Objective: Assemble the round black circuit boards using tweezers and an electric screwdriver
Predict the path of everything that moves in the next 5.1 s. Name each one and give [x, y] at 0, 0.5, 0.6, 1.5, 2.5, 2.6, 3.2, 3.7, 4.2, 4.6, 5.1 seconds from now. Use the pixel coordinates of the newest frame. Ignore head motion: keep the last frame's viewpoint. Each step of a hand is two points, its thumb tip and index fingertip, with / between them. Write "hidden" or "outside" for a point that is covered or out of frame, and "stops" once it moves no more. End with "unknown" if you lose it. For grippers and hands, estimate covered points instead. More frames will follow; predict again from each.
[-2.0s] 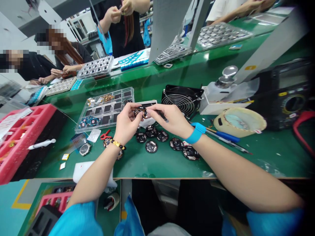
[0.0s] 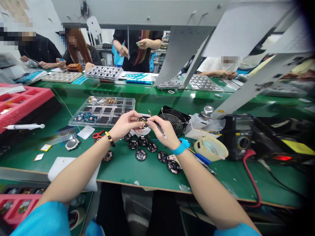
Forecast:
metal tweezers: [159, 127] [156, 129] [155, 130] [154, 131] [157, 134] [157, 133] [160, 132] [157, 134] [158, 135] [155, 136] [166, 127]
right hand: [148, 122]/[146, 125] [148, 124]/[148, 127] [148, 124]/[148, 128] [148, 126]/[149, 130] [148, 127]/[148, 132] [148, 128]/[148, 132] [149, 127]/[149, 132] [148, 128]/[147, 133] [148, 128]/[147, 133] [147, 128]/[147, 132] [155, 118]/[150, 120]

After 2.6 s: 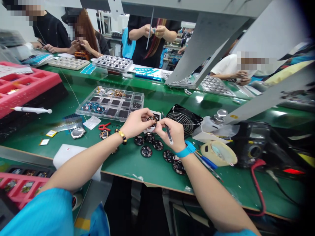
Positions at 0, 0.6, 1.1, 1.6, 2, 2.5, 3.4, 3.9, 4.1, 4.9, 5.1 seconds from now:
metal tweezers: [168, 132] [171, 131] [168, 132] [169, 134] [165, 134] [180, 126] [166, 128] [167, 130] [170, 129] [174, 122] [172, 122]
right hand: [158, 125]/[157, 130] [159, 124]/[159, 129] [158, 125]/[157, 130] [158, 125]/[157, 130] [158, 125]/[157, 129] [169, 115]/[163, 117] [159, 120]/[154, 119] [160, 122]/[155, 121] [160, 122]/[156, 122] [161, 114]/[160, 124] [161, 115]/[157, 119]

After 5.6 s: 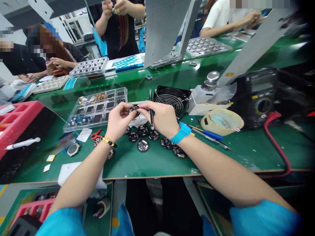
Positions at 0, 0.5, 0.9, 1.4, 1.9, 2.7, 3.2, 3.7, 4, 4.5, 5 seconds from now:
metal tweezers: [152, 113] [147, 119] [149, 118] [150, 116] [150, 116] [154, 112] [161, 106] [164, 103] [155, 113] stops
right hand: [139, 110]/[138, 108] [138, 112]/[139, 114] [139, 111]/[140, 112] [138, 112]/[139, 113] [136, 113]/[138, 115] [137, 107]/[141, 110] [142, 100]/[145, 106] [150, 94]/[145, 94] [141, 107]/[137, 107] [141, 109]/[137, 109] [140, 113]/[140, 113]

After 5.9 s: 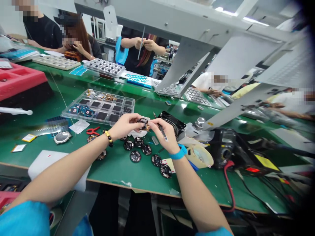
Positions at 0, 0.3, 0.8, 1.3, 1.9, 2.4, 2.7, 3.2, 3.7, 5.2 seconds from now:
round black circuit board: [143, 123] [144, 125] [134, 118] [136, 130] [137, 130] [133, 126] [134, 125] [135, 125] [140, 127] [139, 126]
metal tweezers: [161, 129] [161, 130] [153, 127] [152, 127] [153, 129] [157, 128] stops
left hand: [147, 126]/[145, 125] [147, 127]/[146, 126] [139, 122]/[137, 120] [150, 123]/[145, 124] [150, 126]/[146, 126] [147, 121]/[138, 120] unknown
right hand: [150, 124]/[147, 126] [150, 123]/[148, 127] [148, 124]/[145, 125] [147, 120]/[146, 120] [146, 122]/[145, 121] [148, 120]/[148, 121] [147, 121]/[147, 121] [151, 119]/[151, 120] stops

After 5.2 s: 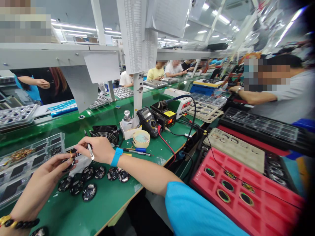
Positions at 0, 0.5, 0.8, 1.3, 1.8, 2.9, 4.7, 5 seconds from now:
round black circuit board: [68, 165] [67, 167] [66, 168] [64, 170] [60, 173] [61, 173] [63, 175] [58, 175]
metal tweezers: [90, 150] [91, 150] [90, 153] [89, 152] [87, 152] [85, 156] [82, 156] [84, 154]
left hand: [74, 160]/[73, 156] [72, 161]/[72, 157] [72, 161]/[73, 158] [69, 157]/[74, 157] [70, 156]/[70, 162] [71, 158]/[70, 162] [74, 157]/[69, 175] [70, 154]/[74, 158]
right hand: [76, 148]/[78, 148] [75, 148]/[78, 149] [74, 150]/[77, 150] [74, 152]/[76, 152] [72, 156]/[75, 155] [70, 161]/[71, 155] [69, 161]/[75, 155] [70, 158]/[76, 153]

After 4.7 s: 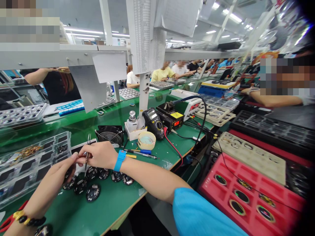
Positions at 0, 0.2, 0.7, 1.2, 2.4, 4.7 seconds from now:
round black circuit board: [68, 173] [64, 173] [65, 174] [68, 175] outside hidden
metal tweezers: [87, 155] [89, 153] [86, 157] [90, 154] [94, 155] [85, 162]
left hand: [80, 156]/[73, 174] [75, 153]/[79, 157] [78, 156]/[80, 155] [78, 156]/[78, 170] [33, 149]/[36, 146] [73, 150]/[70, 142]
right hand: [75, 159]/[81, 155] [75, 156]/[81, 152] [72, 164]/[77, 156] [76, 159]/[84, 154] [81, 155]/[84, 155] [80, 155]/[77, 153]

